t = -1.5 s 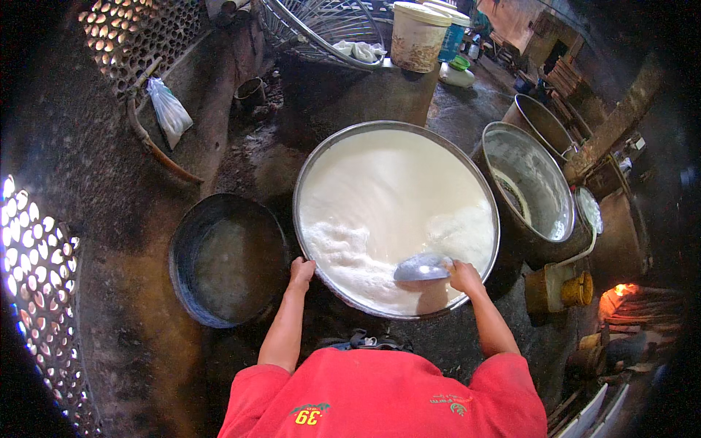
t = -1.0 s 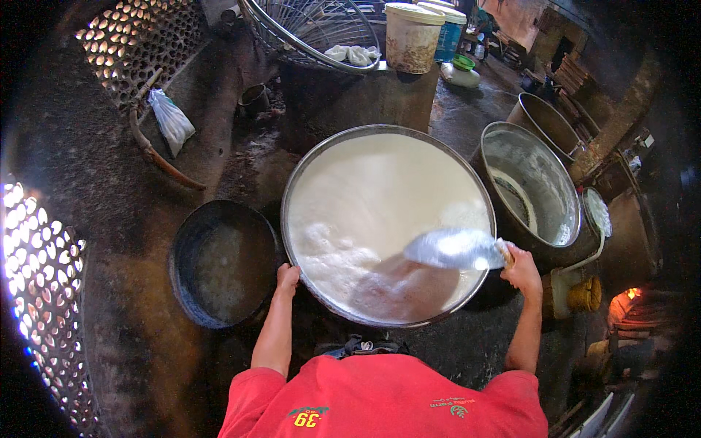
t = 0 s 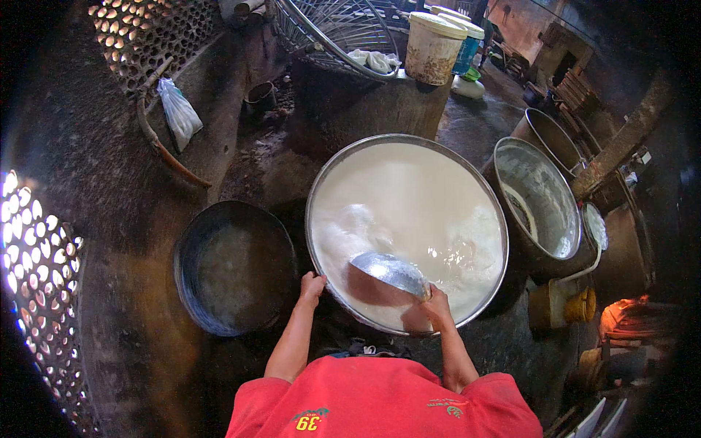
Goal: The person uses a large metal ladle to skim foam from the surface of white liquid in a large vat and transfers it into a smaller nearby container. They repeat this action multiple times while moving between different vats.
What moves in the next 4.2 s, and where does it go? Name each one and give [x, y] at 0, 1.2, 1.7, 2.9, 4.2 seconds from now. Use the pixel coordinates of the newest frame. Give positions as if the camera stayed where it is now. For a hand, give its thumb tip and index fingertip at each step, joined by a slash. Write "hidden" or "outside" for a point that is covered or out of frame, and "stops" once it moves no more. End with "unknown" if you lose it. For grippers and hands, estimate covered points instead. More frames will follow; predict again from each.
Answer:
large metal ladle with wooden handle: [392, 274] [403, 263] [448, 292] [399, 269] [402, 260]
right hand: [422, 297]/[426, 282] [436, 274]/[437, 268] [487, 304]/[487, 290] [431, 295]/[435, 281] [429, 268]/[438, 267]

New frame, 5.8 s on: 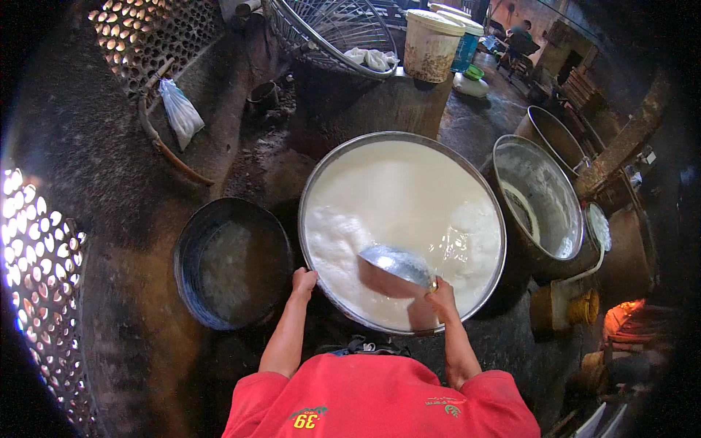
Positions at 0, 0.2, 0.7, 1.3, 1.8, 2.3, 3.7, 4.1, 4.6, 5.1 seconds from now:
large metal ladle with wooden handle: [398, 265] [378, 278] [368, 209] [402, 262] [445, 294] [462, 224] [370, 203] [387, 241] [428, 286] [470, 249]
right hand: [430, 293]/[432, 279] [414, 307]/[418, 289] [416, 235]/[418, 213] [434, 269]/[438, 266] [489, 306]/[487, 291] [490, 259]/[494, 240] [418, 230]/[416, 207] [422, 249]/[426, 249] [459, 292]/[463, 289] [505, 277]/[508, 255]

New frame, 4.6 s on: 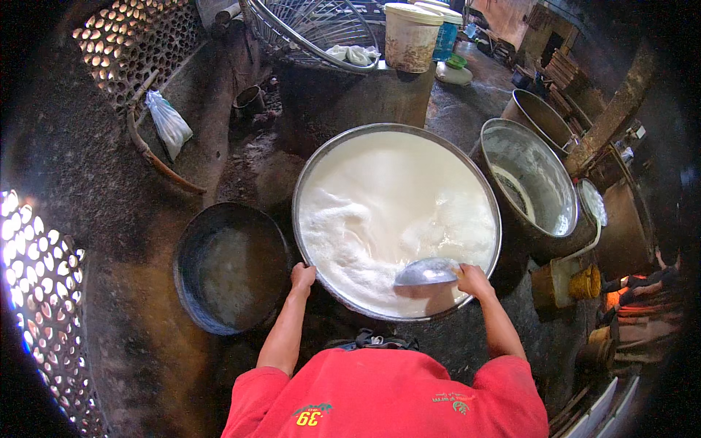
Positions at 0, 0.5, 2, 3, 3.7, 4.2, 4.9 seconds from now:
large metal ladle with wooden handle: [427, 273] [466, 232] [365, 218] [423, 270] [459, 209] [407, 248] [374, 247]
right hand: [459, 276]/[463, 273] [504, 257]/[504, 235] [417, 244]/[416, 216] [456, 276]/[458, 271] [487, 241]/[492, 222] [441, 271]/[442, 254] [423, 272]/[423, 246]

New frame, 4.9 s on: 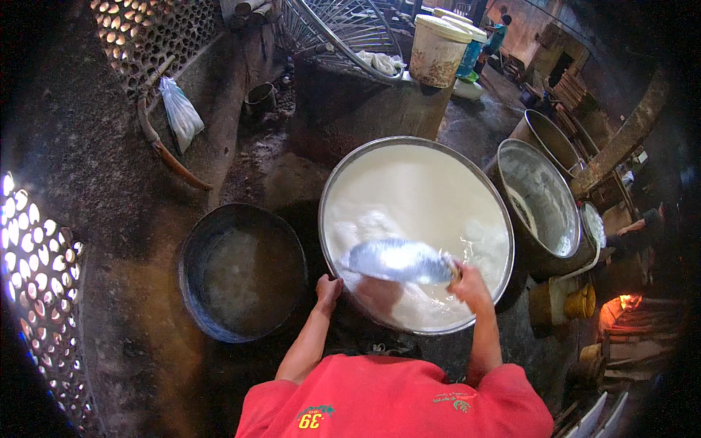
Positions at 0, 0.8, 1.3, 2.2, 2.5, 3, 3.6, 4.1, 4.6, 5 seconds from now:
large metal ladle with wooden handle: [401, 262] [423, 270] [468, 291] [428, 260] [405, 275] [402, 246] [411, 255] [450, 288] [486, 234] [444, 247]
right hand: [448, 288]/[448, 263] [454, 279]/[456, 275] [510, 304]/[508, 285] [457, 289]/[460, 273] [436, 304]/[439, 287] [451, 274]/[451, 247] [446, 263]/[448, 259] [485, 297]/[486, 289] [518, 265]/[521, 246] [475, 275]/[477, 258]

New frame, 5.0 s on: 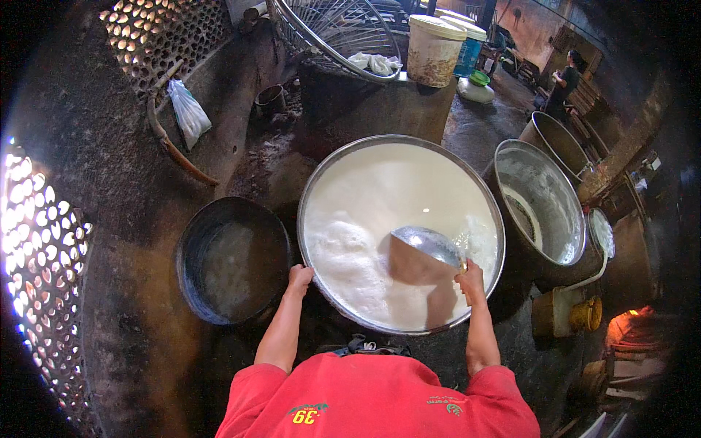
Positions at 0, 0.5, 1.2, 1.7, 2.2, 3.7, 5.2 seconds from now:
large metal ladle with wooden handle: [428, 246] [388, 270] [371, 205] [398, 258] [443, 294] [264, 286] [385, 234]
left hand: [313, 269]/[310, 271] [317, 270]/[315, 271] [326, 271]/[317, 271] [320, 271]/[316, 271] [312, 267]/[310, 267] [231, 391]/[232, 392] [302, 297]/[300, 294]
right hand: [459, 277]/[463, 260] [419, 300]/[422, 286] [410, 230]/[412, 210] [429, 266]/[434, 266] [481, 311]/[483, 298] [278, 301]/[283, 305] [415, 280]/[418, 279]

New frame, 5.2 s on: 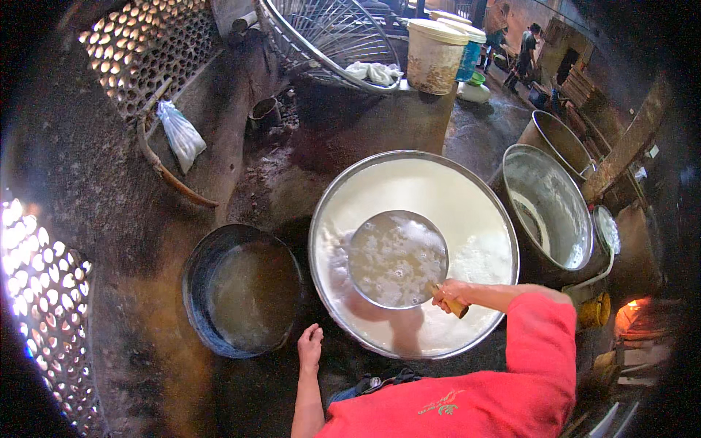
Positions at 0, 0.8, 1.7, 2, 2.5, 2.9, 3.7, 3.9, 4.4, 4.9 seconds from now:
large metal ladle with wooden handle: [399, 260] [457, 274] [453, 266] [345, 259] [261, 221] [367, 211] [406, 282] [429, 300] [485, 300] [456, 258]
left hand: [319, 330]/[316, 326] [338, 329]/[330, 327] [306, 333]/[304, 330] [270, 359]/[269, 356] [284, 332]/[281, 327] [335, 314]/[326, 304] [336, 305]/[328, 301] [334, 302]/[324, 299] [323, 302]/[314, 299] [325, 301]/[317, 299]
right hand: [432, 304]/[435, 303] [474, 318]/[476, 318] [460, 323]/[462, 324] [371, 313]/[375, 312] [307, 263]/[319, 253] [412, 244]/[425, 226] [446, 295]/[435, 279] [466, 314]/[455, 299] [531, 313]/[530, 294] [489, 286]/[493, 275]

